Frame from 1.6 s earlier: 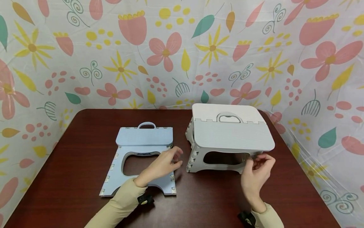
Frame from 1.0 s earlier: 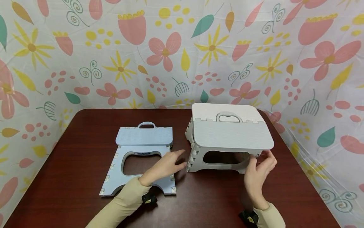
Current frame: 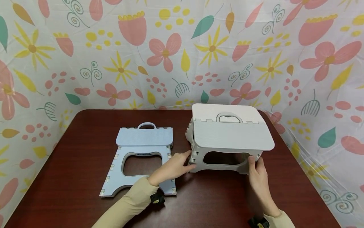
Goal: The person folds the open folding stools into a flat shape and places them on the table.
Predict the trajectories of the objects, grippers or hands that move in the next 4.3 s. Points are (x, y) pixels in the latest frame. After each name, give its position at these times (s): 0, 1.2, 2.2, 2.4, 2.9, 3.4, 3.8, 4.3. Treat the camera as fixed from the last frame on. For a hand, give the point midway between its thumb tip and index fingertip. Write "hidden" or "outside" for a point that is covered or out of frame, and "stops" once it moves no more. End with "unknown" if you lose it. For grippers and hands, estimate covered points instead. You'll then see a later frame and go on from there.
left hand: (200, 158) (206, 156) (209, 155) (209, 155) (209, 157) (209, 159) stops
right hand: (259, 155) (247, 163) stops

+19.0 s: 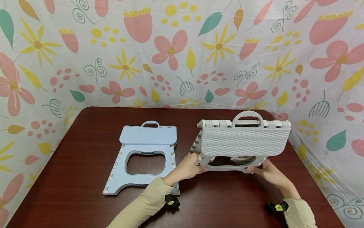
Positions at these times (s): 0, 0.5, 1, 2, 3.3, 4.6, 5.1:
right hand: (253, 158) (253, 157) (253, 157) (252, 160) (253, 166) (257, 168) (257, 169)

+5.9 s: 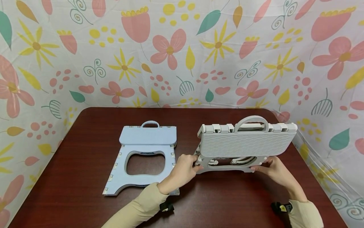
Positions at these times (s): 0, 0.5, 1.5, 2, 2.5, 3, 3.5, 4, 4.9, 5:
left hand: (209, 166) (209, 166) (208, 167) (206, 169) (207, 159) (209, 157) (209, 159) (209, 160) stops
right hand: (258, 169) (258, 168) (257, 167) (261, 165) (260, 159) (256, 162) stops

